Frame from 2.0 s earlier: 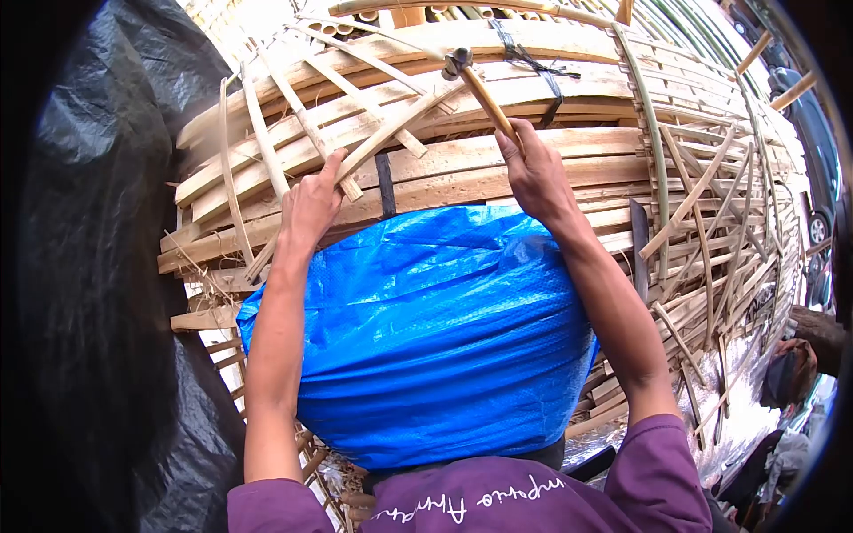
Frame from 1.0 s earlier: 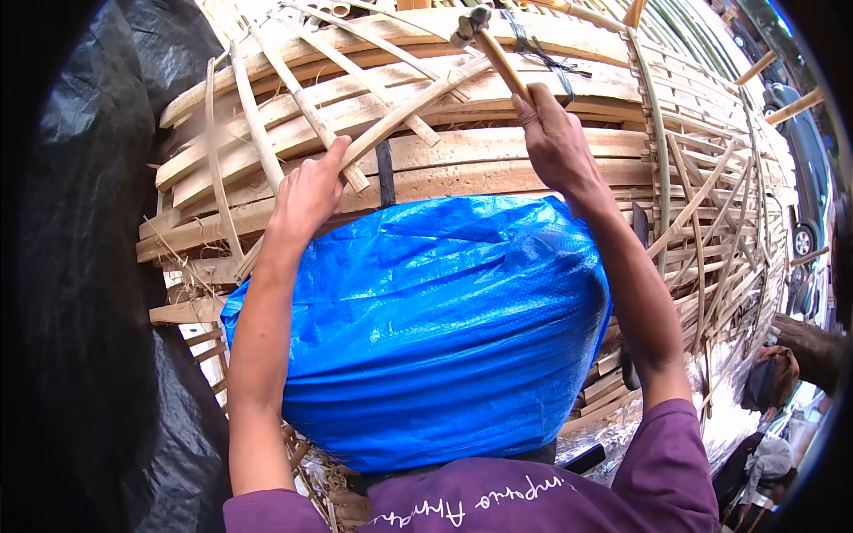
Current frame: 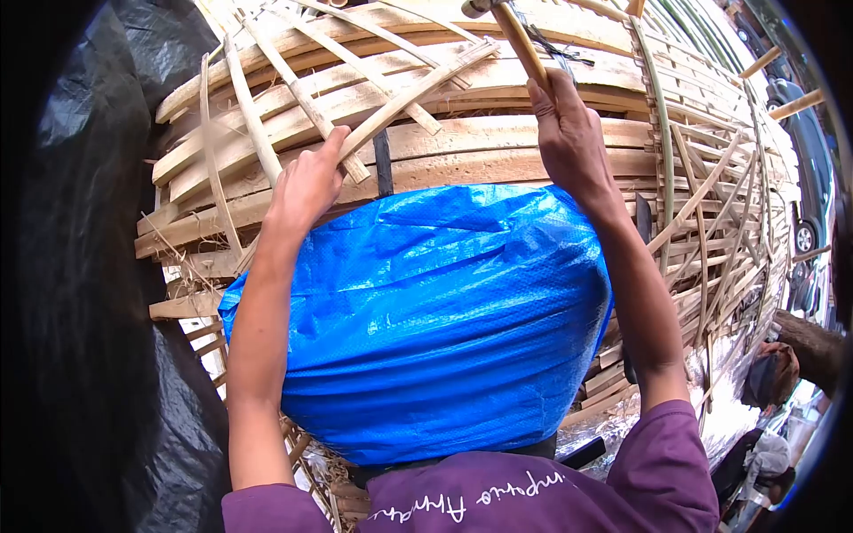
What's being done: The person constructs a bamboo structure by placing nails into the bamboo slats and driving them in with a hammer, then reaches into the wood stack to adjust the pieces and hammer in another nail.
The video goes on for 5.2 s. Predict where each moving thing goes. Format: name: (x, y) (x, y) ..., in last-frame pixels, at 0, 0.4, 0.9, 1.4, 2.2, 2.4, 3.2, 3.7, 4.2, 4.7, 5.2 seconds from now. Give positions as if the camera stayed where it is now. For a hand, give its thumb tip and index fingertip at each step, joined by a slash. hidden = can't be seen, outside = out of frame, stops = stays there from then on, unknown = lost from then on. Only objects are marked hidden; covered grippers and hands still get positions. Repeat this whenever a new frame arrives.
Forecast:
ball-peen hammer with wooden handle: (520, 45) (543, 76) (560, 129) (564, 164) (583, 156) stops
bamboo slat lattice frame: (323, 124) (325, 124) (321, 113) (339, 114) (296, 114) (295, 111) (323, 99) (318, 101) (312, 101) (307, 104) (301, 108)
left hand: (330, 169)/(342, 131) (328, 171)/(340, 132) (307, 166)/(305, 129) (309, 167)/(310, 127) (302, 174)/(308, 121) (302, 176)/(302, 125) (306, 173)/(313, 126) stops
right hand: (532, 89)/(537, 92) (554, 109)/(558, 104) (580, 153)/(594, 142) (599, 157)/(602, 164) (491, 113)/(488, 106) (449, 119)/(460, 126) (429, 126)/(432, 113) (428, 122)/(432, 109) (420, 118)/(433, 111) (423, 128)/(430, 115) (422, 115)/(435, 108)

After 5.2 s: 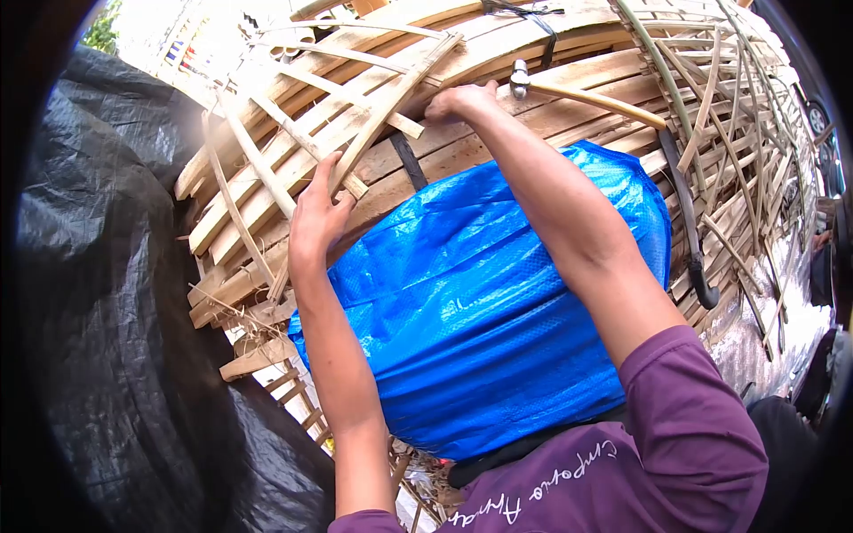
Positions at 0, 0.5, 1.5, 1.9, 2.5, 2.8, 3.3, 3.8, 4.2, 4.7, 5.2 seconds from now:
bamboo slat lattice frame: (315, 139) (313, 136) (311, 142) (305, 140) (302, 142) (298, 143) (303, 140) (298, 145) (294, 136) (328, 121) (329, 117)
left hand: (346, 197)/(334, 154) (345, 198)/(334, 152) (346, 199)/(335, 155) (347, 200)/(335, 156) (344, 204)/(335, 159) (344, 204)/(334, 157) (345, 205)/(334, 158) (327, 200)/(324, 160) (296, 202)/(287, 162) (299, 207)/(286, 174) (302, 202)/(291, 168)
right hand: (429, 111)/(438, 102) (429, 123)/(434, 106) (416, 122)/(430, 112) (414, 127)/(425, 113) (413, 124)/(424, 107) (414, 124)/(426, 109) (418, 126)/(426, 112) (419, 119)/(429, 109) (457, 95)/(456, 100) (464, 110)/(473, 108) (414, 128)/(478, 125)

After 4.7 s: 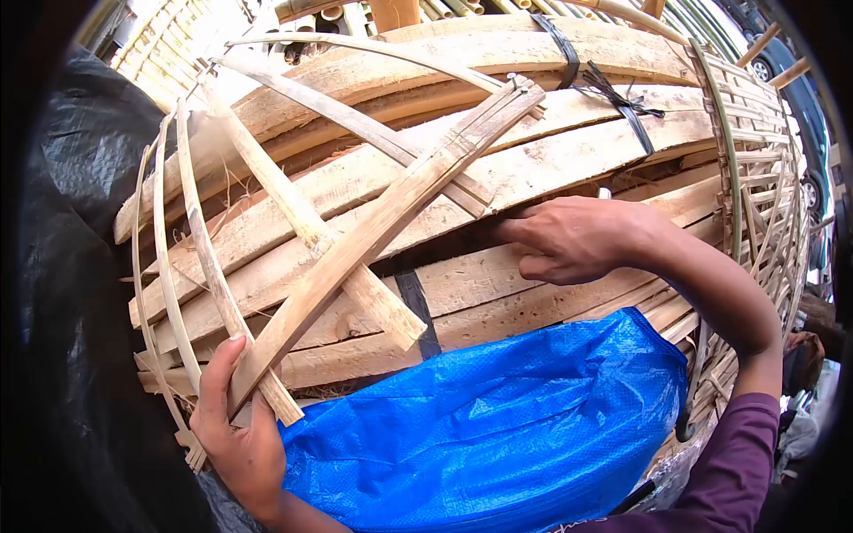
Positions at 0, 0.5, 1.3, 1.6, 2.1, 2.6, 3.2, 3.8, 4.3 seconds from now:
bamboo slat lattice frame: (300, 233) (302, 231) (216, 280) (210, 278) (218, 276) (223, 283) (219, 285) (227, 291) (228, 292)
left hand: (261, 384)/(236, 340) (265, 381)/(242, 337) (265, 386)/(248, 344) (268, 381)/(250, 337) (268, 380)/(257, 335) stops
right hand: (518, 258)/(525, 244) (437, 272)/(524, 271) (419, 259)/(472, 236) (414, 252)/(462, 225) (402, 260)/(456, 229) (398, 253)/(448, 211) (405, 248)/(450, 227) (402, 250)/(458, 235) (402, 246)/(450, 224)

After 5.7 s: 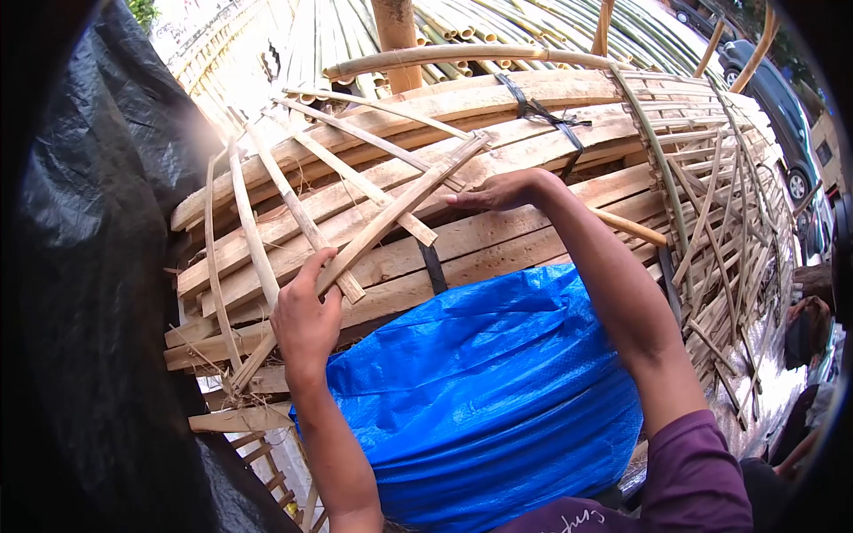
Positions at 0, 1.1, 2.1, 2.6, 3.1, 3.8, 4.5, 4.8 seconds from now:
bamboo slat lattice frame: (319, 217) (361, 209) (364, 218) (366, 217) (365, 222) (370, 208) (341, 205) (340, 206)
right hand: (443, 208)/(455, 207) (554, 167)/(555, 152) (549, 198)/(549, 197) (531, 195)/(542, 197) (525, 200)/(558, 210) (517, 200)/(554, 215) (518, 196)/(535, 201) (548, 190)/(557, 187)

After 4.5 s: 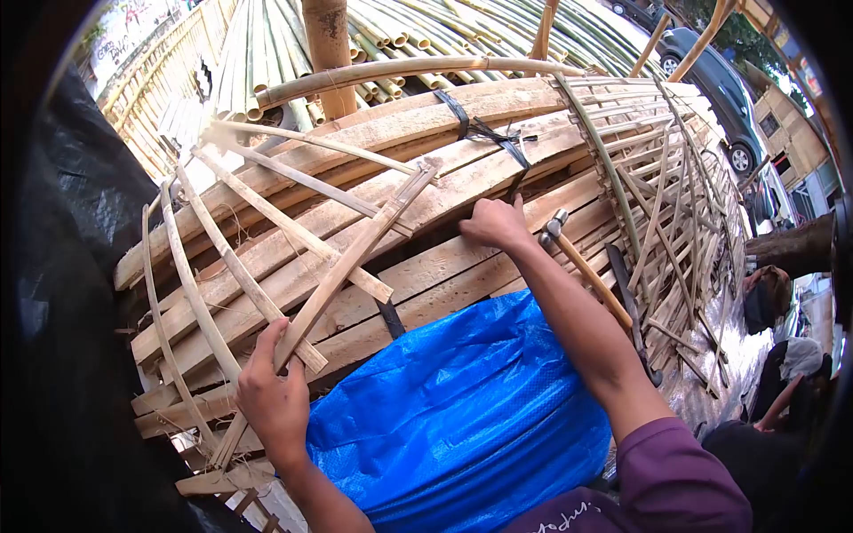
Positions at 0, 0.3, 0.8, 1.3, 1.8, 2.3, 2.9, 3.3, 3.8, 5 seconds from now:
bamboo slat lattice frame: (283, 263) (282, 265) (288, 270) (286, 266) (288, 265) (296, 275) (297, 277) (294, 276) (272, 263) (285, 254)
left hand: (289, 362)/(277, 323) (287, 360)/(277, 323) (289, 361)/(279, 322) (291, 366)/(280, 328) (293, 365)/(279, 327) (288, 370)/(278, 332) (286, 372)/(276, 333) (287, 368)/(276, 330) (293, 363)/(278, 327) (324, 342)/(323, 308)
right hand: (465, 222)/(482, 223) (494, 211)/(503, 207) (495, 209)/(500, 207) (491, 212)/(496, 212) (492, 209)/(495, 211) (496, 211)/(499, 211) (498, 212)/(501, 210) (497, 213)/(500, 213) (493, 211)/(499, 210) (505, 226)/(500, 221)

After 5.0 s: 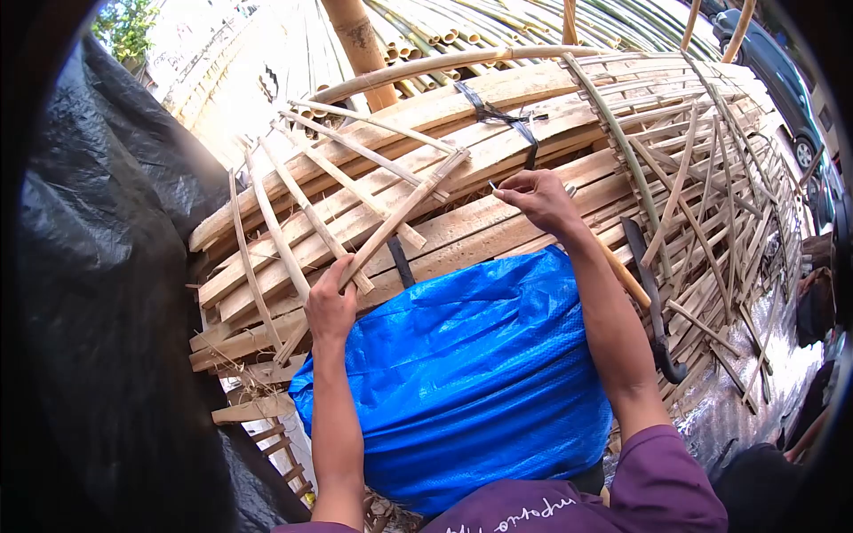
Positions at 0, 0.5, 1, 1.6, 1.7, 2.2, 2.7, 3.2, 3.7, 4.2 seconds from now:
ball-peen hammer with wooden handle: (614, 263) (614, 263) (614, 263) (614, 263) (614, 263) (614, 263) (589, 237) (584, 239) (570, 193) (445, 183)
bamboo slat lattice frame: (328, 217) (321, 228) (322, 236) stops
small metal nail: (493, 187) (451, 206) (437, 226) (430, 239) (430, 247) hidden hidden hidden hidden hidden
left hand: (350, 283)/(349, 256) (361, 285)/(343, 257) (432, 229)/(432, 225) (433, 239)/(430, 233) (428, 234)/(423, 228) (401, 178)/(394, 174) (401, 180)/(396, 176) (404, 181)/(397, 176) (408, 186)/(400, 177) (409, 186)/(381, 164)
right hand: (497, 192)/(499, 189) (461, 215)/(460, 210) (448, 245)/(441, 237) (446, 255)/(439, 245) (447, 258)/(437, 243) (539, 203)/(534, 192) (594, 249)/(601, 235) (602, 265)/(609, 247) (593, 224)/(599, 215) (465, 220)/(470, 210)

